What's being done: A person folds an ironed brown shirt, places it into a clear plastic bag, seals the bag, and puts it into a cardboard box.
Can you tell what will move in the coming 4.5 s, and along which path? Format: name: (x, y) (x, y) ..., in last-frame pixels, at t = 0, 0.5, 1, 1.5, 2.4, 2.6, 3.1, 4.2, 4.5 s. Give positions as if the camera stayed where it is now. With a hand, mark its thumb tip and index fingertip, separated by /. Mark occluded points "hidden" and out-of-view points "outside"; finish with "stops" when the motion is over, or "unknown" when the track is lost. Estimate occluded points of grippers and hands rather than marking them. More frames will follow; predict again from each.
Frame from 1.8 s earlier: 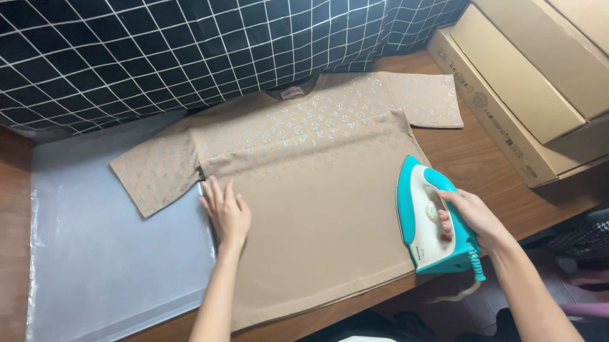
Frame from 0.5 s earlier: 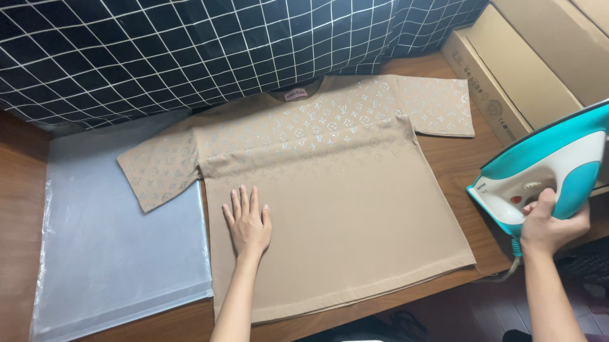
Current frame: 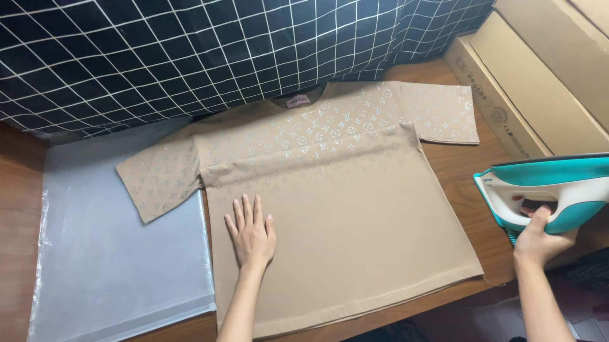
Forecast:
teal and white iron: (547, 195) (532, 180) stops
brown patterned T-shirt: (328, 204) (328, 204) (325, 206) (328, 205) (322, 199) (324, 199) (322, 192) (313, 190) (322, 202)
left hand: (269, 218)/(256, 197) (266, 216)/(254, 195) (270, 205)/(258, 185) (277, 240)/(264, 220) (306, 201)/(299, 181) (271, 198)/(260, 180) (277, 188)/(269, 169) (250, 127)/(250, 124) (247, 126)/(245, 132)
right hand: (545, 208)/(559, 200) (473, 202)/(511, 195) (370, 180)/(371, 159) (380, 210)/(380, 187) (321, 191)/(315, 172) (376, 170)/(372, 153) (356, 186)/(347, 171) (351, 104)/(350, 98) (367, 102)/(354, 98)

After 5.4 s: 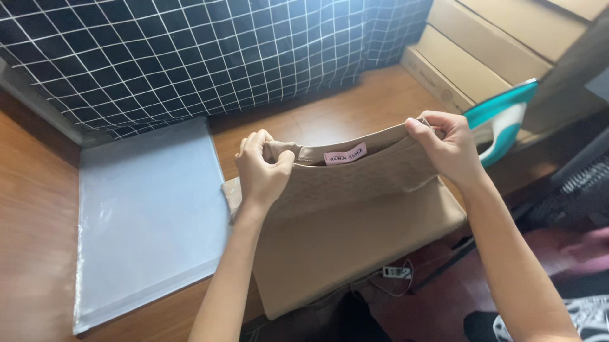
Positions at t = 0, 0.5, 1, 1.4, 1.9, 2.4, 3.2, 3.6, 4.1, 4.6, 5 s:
brown patterned T-shirt: (347, 214) (390, 311) outside outside outside outside outside outside outside outside outside
left hand: (286, 156)/(271, 161) (348, 205)/(331, 204) outside outside outside outside outside outside outside outside outside
right hand: (411, 120)/(413, 139) (530, 295)/(520, 284) outside outside outside outside outside outside outside unknown

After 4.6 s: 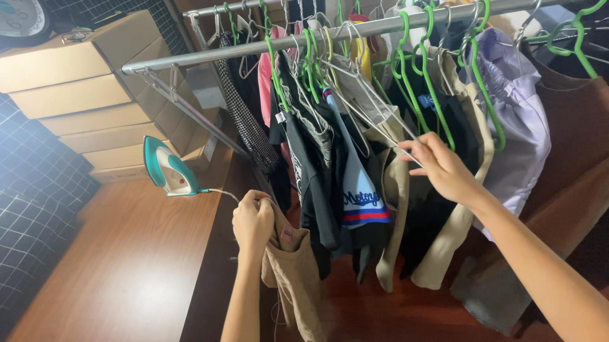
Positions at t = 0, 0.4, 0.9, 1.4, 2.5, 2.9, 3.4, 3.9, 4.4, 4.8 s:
brown patterned T-shirt: (293, 271) (288, 270) (287, 267) (300, 274) (319, 258) (300, 257) (315, 248) (334, 264) (334, 263) (338, 253)
grey wire hanger: (366, 103) (427, 148) (381, 207) (335, 211) (357, 189) (286, 181) (278, 205) (286, 192) (337, 200) (328, 182)
left hand: (263, 204)/(270, 200) (251, 197)/(260, 204) (247, 192)/(251, 199) (278, 188)/(279, 195) (333, 185)/(323, 187) (272, 194)/(264, 197) (268, 217)/(263, 221) (276, 208)/(273, 212) (322, 218)/(315, 220) (267, 216)/(260, 222)
right hand: (417, 146)/(413, 153) (522, 185)/(509, 201) (484, 217)/(478, 236) (423, 230)/(412, 248) (356, 226)/(341, 233) (378, 217)/(375, 212) (399, 200)/(399, 200) (407, 185)/(397, 170) (367, 209)/(372, 211) (407, 187)/(411, 190)

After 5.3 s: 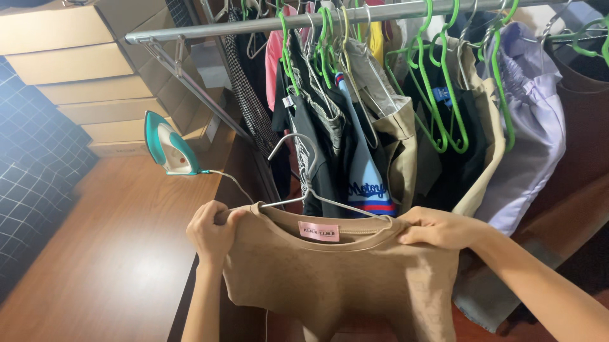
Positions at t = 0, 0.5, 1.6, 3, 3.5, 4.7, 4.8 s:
brown patterned T-shirt: (341, 276) (281, 217) (291, 175) hidden hidden hidden hidden
grey wire hanger: (308, 193) (263, 118) (273, 66) hidden hidden hidden hidden
left hand: (245, 210)/(227, 214) (280, 203)/(260, 174) (272, 169)/(263, 147) outside outside outside outside
right hand: (394, 235)/(385, 252) (280, 170)/(284, 178) (272, 115)/(275, 89) outside outside outside outside

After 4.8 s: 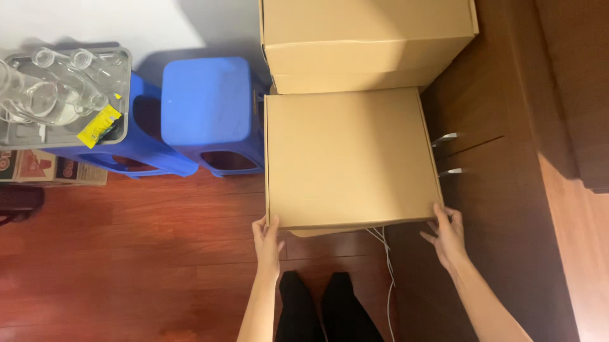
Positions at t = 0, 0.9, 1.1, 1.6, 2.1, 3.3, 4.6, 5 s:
flat cardboard box with hinged lid: (350, 159) (354, 187) (361, 182) (380, 167) (476, 326) outside outside outside
left hand: (277, 214)/(272, 217) (247, 250)/(242, 248) (228, 254)/(223, 241) (167, 224)/(177, 205) (236, 276)/(245, 234) outside outside outside
right hand: (437, 203)/(440, 208) (469, 237)/(454, 227) (500, 260)/(488, 227) (537, 325)/(521, 277) outside outside outside outside

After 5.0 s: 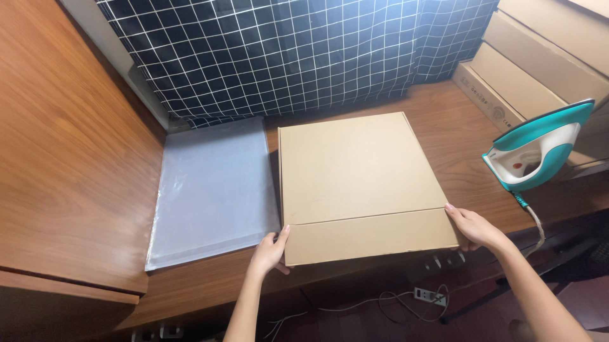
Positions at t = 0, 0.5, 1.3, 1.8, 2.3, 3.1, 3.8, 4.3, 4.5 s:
flat cardboard box with hinged lid: (360, 185) (361, 187) (344, 155) (349, 87) (341, 85) (339, 96) stops
dark garment in clear plastic bag: hidden hidden (354, 175) (354, 175) (354, 175) (352, 165) (354, 169) (353, 163) (332, 162)
left hand: (290, 226)/(279, 236) (278, 219)/(274, 216) (251, 130)/(262, 115) (263, 91)/(266, 82) (277, 111)/(272, 103) (319, 179)/(296, 171) (305, 175)/(294, 176) (292, 159)/(290, 152) (264, 163)/(264, 153)
right hand: (446, 206)/(446, 222) (459, 188)/(446, 191) (503, 91)/(476, 98) (442, 28)/(418, 26) (409, 83)/(406, 76) (391, 150)/(398, 139) (395, 147)/(397, 139) (399, 143)/(392, 142) (385, 135)/(380, 134)

